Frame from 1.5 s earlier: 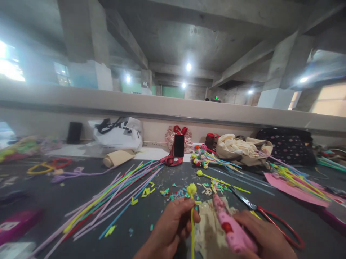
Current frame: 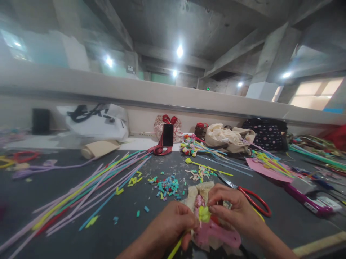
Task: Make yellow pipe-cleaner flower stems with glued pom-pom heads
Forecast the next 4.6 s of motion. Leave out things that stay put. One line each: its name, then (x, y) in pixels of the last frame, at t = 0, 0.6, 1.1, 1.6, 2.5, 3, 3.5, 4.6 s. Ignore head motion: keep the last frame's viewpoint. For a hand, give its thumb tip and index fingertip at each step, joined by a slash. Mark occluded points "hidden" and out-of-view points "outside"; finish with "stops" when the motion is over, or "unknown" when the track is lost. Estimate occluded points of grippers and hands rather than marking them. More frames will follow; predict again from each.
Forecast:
yellow pipe-cleaner flower stem: (191, 230) (190, 234) (188, 236) (188, 235) (189, 239) (190, 239) (190, 240) (189, 233)
left hand: (196, 224)/(201, 237) (194, 230)/(200, 241) (195, 231)/(199, 243) (195, 232)/(199, 242) (197, 236)/(199, 246) (195, 232)/(195, 242) (194, 233)/(194, 242) (194, 227)/(199, 238)
right hand: (210, 208)/(209, 213) (210, 214)/(208, 222) (210, 214)/(208, 220) (210, 217)/(210, 225) (207, 221)/(212, 228) (207, 220)/(212, 229) (206, 223)/(214, 230) (207, 224)/(197, 223)

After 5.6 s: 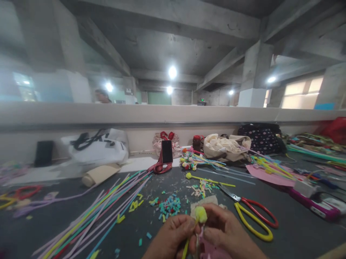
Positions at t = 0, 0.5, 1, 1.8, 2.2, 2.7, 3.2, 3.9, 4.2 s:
yellow pipe-cleaner flower stem: (192, 232) (195, 229) (185, 224) (171, 230) (108, 251) (169, 247) (176, 247) (178, 248) (179, 247)
left hand: (196, 219)/(199, 237) (198, 230)/(193, 233) (188, 212)/(189, 221) (175, 209)/(179, 215) (130, 212)/(131, 218) (177, 237)/(177, 248) (183, 238)/(185, 253) (184, 243)/(183, 258) (184, 241)/(184, 256)
right hand: (205, 235)/(196, 219) (197, 237)/(192, 217) (201, 216)/(206, 225) (200, 225)/(205, 235) (190, 220)/(190, 229) (188, 213)/(185, 209) (186, 222)/(183, 214) (187, 223)/(183, 219) (187, 223)/(184, 219)

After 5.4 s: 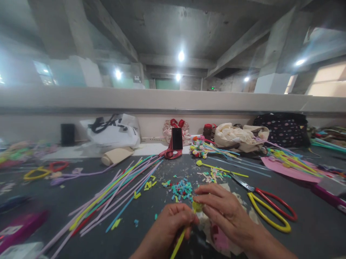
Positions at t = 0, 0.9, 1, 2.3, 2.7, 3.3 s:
yellow pipe-cleaner flower stem: (187, 227) (199, 220) (195, 220) (198, 207) (200, 203) (209, 208)
pink hot glue gun: (220, 236) (223, 228) (222, 226) (253, 196) (250, 195) (265, 188)
left hand: (195, 214)/(195, 225) (211, 199)/(210, 207) (210, 201)/(209, 208) (203, 192)/(204, 197) (204, 189)/(203, 197) (213, 199)/(210, 215)
right hand: (207, 207)/(194, 201) (240, 247)/(237, 232) (242, 248)/(235, 231) (248, 202)/(237, 213) (246, 205)/(234, 214) (246, 205)/(243, 199)

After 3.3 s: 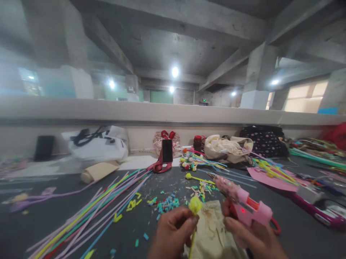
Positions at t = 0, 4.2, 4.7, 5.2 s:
yellow pipe-cleaner flower stem: (194, 228) (177, 216) (79, 245) outside
left hand: (198, 217)/(195, 235) (179, 197)/(179, 210) (111, 196)/(111, 201) (96, 195)/(100, 197)

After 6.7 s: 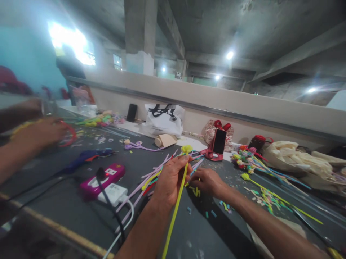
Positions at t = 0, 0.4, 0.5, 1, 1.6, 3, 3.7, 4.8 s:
yellow pipe-cleaner flower stem: (179, 196) (180, 198) (180, 197) (203, 196) (294, 228) (292, 239) (291, 240) outside
short yellow pipe-cleaner piece: hidden (196, 172) (198, 174) (219, 189) (303, 223) (297, 231) (298, 228) hidden
left hand: (189, 158)/(190, 161) (190, 158)/(192, 162) (190, 158)/(192, 162) (213, 173)/(212, 180) (306, 221)/(291, 230) (306, 230)/(285, 235) (307, 232)/(292, 241) outside
right hand: (195, 182)/(194, 182) (196, 188)/(196, 188) (192, 188)/(193, 186) (222, 190)/(220, 193) (307, 226)/(304, 220) (303, 236)/(296, 236) (305, 234)/(298, 235) outside

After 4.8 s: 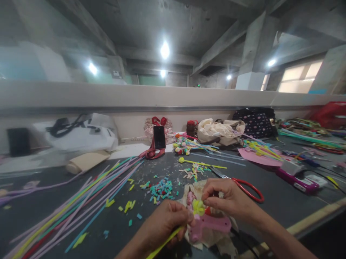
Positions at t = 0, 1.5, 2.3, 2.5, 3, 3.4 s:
yellow pipe-cleaner flower stem: (180, 229) (180, 219) (183, 206) (182, 203) (205, 191) (209, 190)
left hand: (192, 217)/(194, 229) (192, 203)/(188, 216) (187, 204)/(183, 211) (183, 199)/(185, 204) (180, 190)/(177, 204) (175, 188)/(173, 176)
right hand: (206, 202)/(204, 207) (209, 191)/(199, 189) (197, 204)/(192, 207) (186, 210)/(185, 220) (202, 193)/(203, 204) (206, 187)/(206, 199)

